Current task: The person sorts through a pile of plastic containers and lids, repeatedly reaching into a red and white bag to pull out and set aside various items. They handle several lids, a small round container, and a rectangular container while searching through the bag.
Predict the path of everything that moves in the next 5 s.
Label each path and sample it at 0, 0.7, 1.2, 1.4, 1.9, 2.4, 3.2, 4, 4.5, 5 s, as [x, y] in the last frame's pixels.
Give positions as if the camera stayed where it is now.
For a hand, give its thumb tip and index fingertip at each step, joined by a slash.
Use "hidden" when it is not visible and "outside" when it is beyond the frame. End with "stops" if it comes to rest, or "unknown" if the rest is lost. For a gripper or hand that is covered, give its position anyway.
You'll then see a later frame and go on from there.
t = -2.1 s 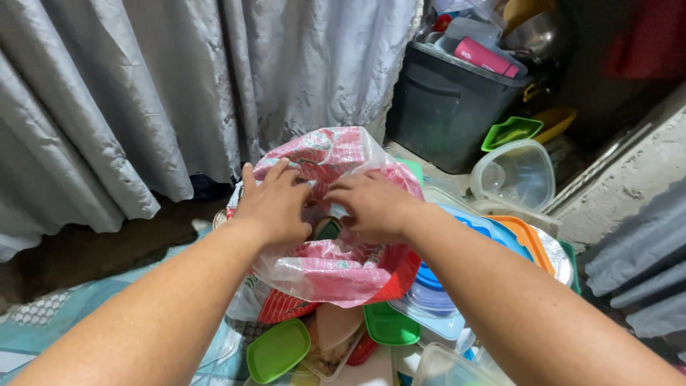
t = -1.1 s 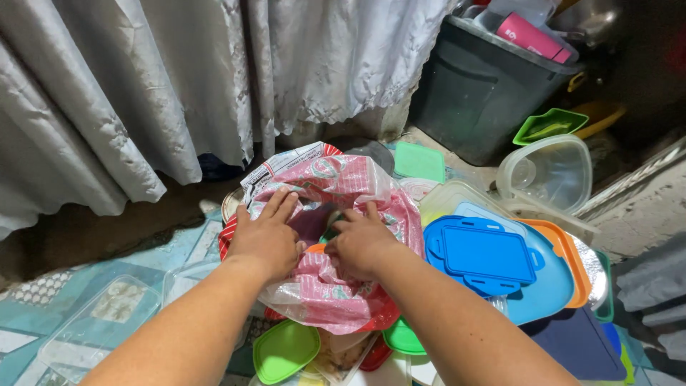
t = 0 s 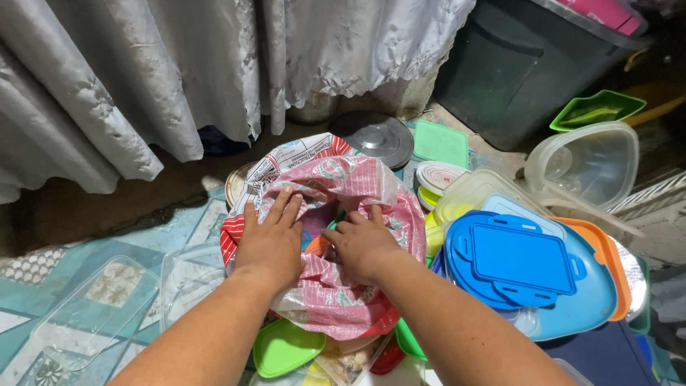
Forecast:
red and white woven bag: [325, 238] [324, 233] [336, 234] [338, 237] [360, 257] [384, 269] [384, 236] [392, 236] [384, 253] [352, 240]
translucent blue rectangular lid: hidden hidden hidden [316, 222] [339, 208] [377, 145] [490, 197] [530, 246] stops
left hand: [302, 261]/[294, 226] [294, 239]/[290, 231] [302, 241]/[304, 233] [309, 243]/[306, 226] [331, 214]/[332, 181] [370, 186]/[364, 75] [489, 248]/[495, 169] [473, 249]/[495, 189] [397, 238]/[407, 195] [315, 241]/[325, 214]
right hand: [351, 279]/[328, 235] [329, 250]/[315, 218] [323, 240]/[318, 223] [326, 243]/[327, 226] [361, 220]/[348, 200] [443, 134]/[436, 114] [605, 179]/[587, 149] [591, 195]/[594, 154] [445, 229]/[419, 190] [376, 251]/[362, 214]

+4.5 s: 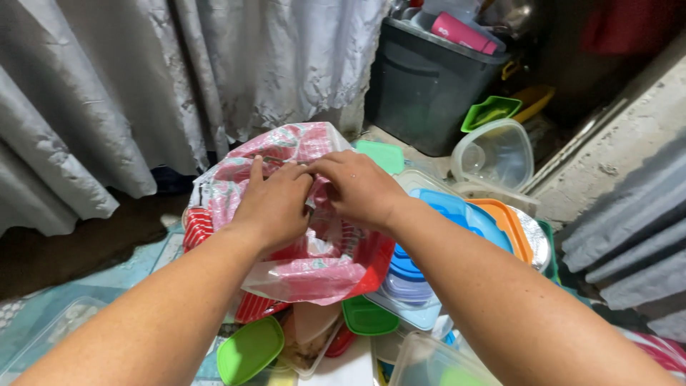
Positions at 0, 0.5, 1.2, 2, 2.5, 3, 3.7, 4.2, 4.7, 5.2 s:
red and white woven bag: [295, 217] [280, 221] [276, 228] [275, 232] [273, 233] [271, 235] [272, 234] [270, 229] [271, 231] [276, 237]
small round blue lid: hidden hidden [265, 226] [265, 226] [265, 226] [265, 226] [265, 226] [265, 219] [264, 211] [274, 209]
left hand: [306, 208]/[310, 180] [253, 225]/[260, 207] [251, 237]/[253, 233] [255, 238]/[251, 237] [256, 243]/[248, 239] [255, 243]/[253, 240] [255, 241]/[254, 242] [253, 242]/[256, 229] [253, 223]/[250, 214] [261, 221]/[266, 205]
right hand: [329, 193]/[308, 170] [296, 222]/[283, 198] [289, 238]/[287, 223] [288, 253]/[276, 232] [286, 254]/[276, 237] [284, 255]/[273, 237] [286, 246]/[275, 238] [284, 247]/[271, 225] [286, 242]/[274, 209] [285, 218]/[283, 208]

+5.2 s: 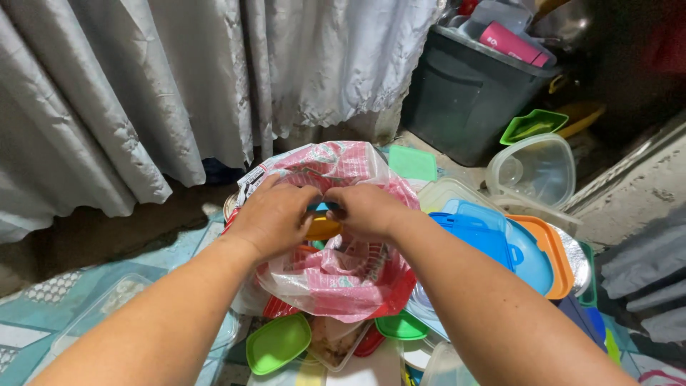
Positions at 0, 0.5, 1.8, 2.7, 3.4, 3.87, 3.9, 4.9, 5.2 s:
red and white woven bag: [324, 234] [341, 230] [328, 215] [329, 222] [321, 233] [317, 236] stops
small round blue lid: [320, 206] [357, 188] [426, 192] hidden hidden hidden hidden hidden hidden
small round yellow lid: [322, 227] [322, 227] [322, 227] [322, 227] [322, 227] [322, 227] [322, 227] [309, 221] [318, 221]
left hand: [309, 217]/[315, 202] [355, 190]/[351, 169] [410, 211]/[403, 174] [329, 200]/[327, 163] [303, 253]/[301, 209] [305, 249]/[302, 213] [304, 248]/[301, 213] [301, 244]/[300, 213] [299, 234]/[296, 226]
right hand: [330, 216]/[328, 206] [368, 178]/[364, 166] [434, 184]/[417, 171] [351, 200]/[338, 164] [343, 246]/[326, 224] [338, 245]/[330, 234] [338, 246]/[330, 236] [322, 254]/[311, 246] [312, 237]/[307, 230]

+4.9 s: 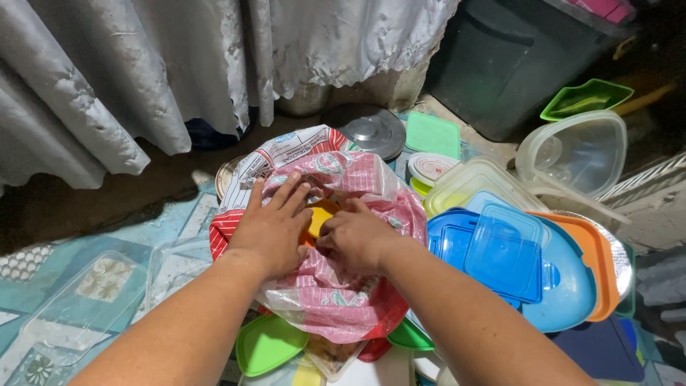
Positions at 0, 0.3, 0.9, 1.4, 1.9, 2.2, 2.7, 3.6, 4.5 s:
red and white woven bag: [320, 236] [325, 238] [340, 260] [375, 279] [389, 271] [380, 254] [369, 244] [363, 251] [341, 258]
small round yellow lid: [319, 220] [331, 225] [331, 218] [351, 191] [433, 181] [468, 192] [502, 183] [507, 241] [507, 241]
left hand: [308, 251]/[308, 208] [306, 241]/[303, 228] [320, 229]/[312, 211] [345, 206]/[335, 186] [424, 216]/[414, 184] [459, 231]/[449, 181] [484, 242]/[475, 186] [399, 226]/[401, 168] [307, 263]/[311, 208]
right hand: [335, 261]/[320, 247] [324, 245]/[317, 234] [348, 220]/[340, 205] [385, 196]/[372, 177] [492, 182]/[464, 161] [532, 199]/[501, 175] [560, 215]/[533, 201] [446, 201]/[422, 186] [341, 253]/[332, 229]

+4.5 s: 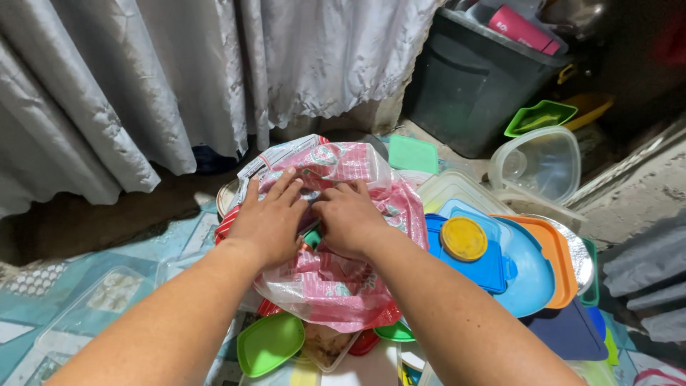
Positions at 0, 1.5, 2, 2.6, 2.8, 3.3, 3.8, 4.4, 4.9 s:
red and white woven bag: [324, 236] [307, 224] [310, 223] [318, 223] [322, 227] [336, 230] [336, 230] [333, 218] [334, 220]
small orange lid: [299, 241] [299, 241] [299, 241] [306, 229] [308, 221] [324, 185] [380, 189] [446, 212] hidden
left hand: [298, 242]/[301, 202] [288, 220]/[281, 213] [283, 222]/[278, 219] [292, 209]/[295, 198] [292, 203]/[296, 191] [316, 164]/[307, 162] [374, 177]/[376, 160] [396, 200]/[408, 176] [356, 199]/[371, 174]
right hand: [324, 233]/[317, 217] [304, 231]/[302, 220] [315, 232]/[304, 221] [324, 226]/[314, 206] [326, 216]/[315, 198] [347, 185]/[330, 149] [411, 171]/[383, 152] [470, 175]/[449, 167] [411, 181]/[391, 167]

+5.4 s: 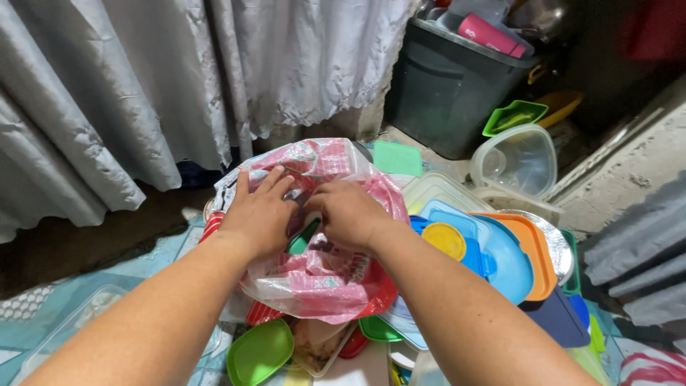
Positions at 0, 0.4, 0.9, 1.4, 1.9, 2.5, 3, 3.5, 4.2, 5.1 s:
red and white woven bag: [311, 232] [306, 234] [300, 235] [297, 238] [294, 239] [294, 238] [304, 226] [319, 217] [339, 234] [343, 230]
small clear plastic lid: hidden hidden hidden hidden hidden hidden [296, 211] [305, 198] [337, 159] [414, 118]
left hand: [282, 229]/[288, 215] [270, 238]/[276, 217] [272, 225]/[277, 222] [273, 230]/[276, 227] [276, 233]/[272, 232] [283, 238]/[274, 230] [288, 216]/[282, 201] [298, 196]/[288, 183] [329, 157]/[324, 135] [387, 172]/[385, 126]
right hand: [327, 223]/[308, 211] [317, 239]/[300, 217] [311, 235]/[297, 221] [306, 247]/[292, 223] [305, 248]/[294, 229] [304, 246]/[292, 222] [313, 231]/[296, 193] [320, 207]/[299, 173] [348, 141]/[346, 138] [441, 108]/[419, 89]

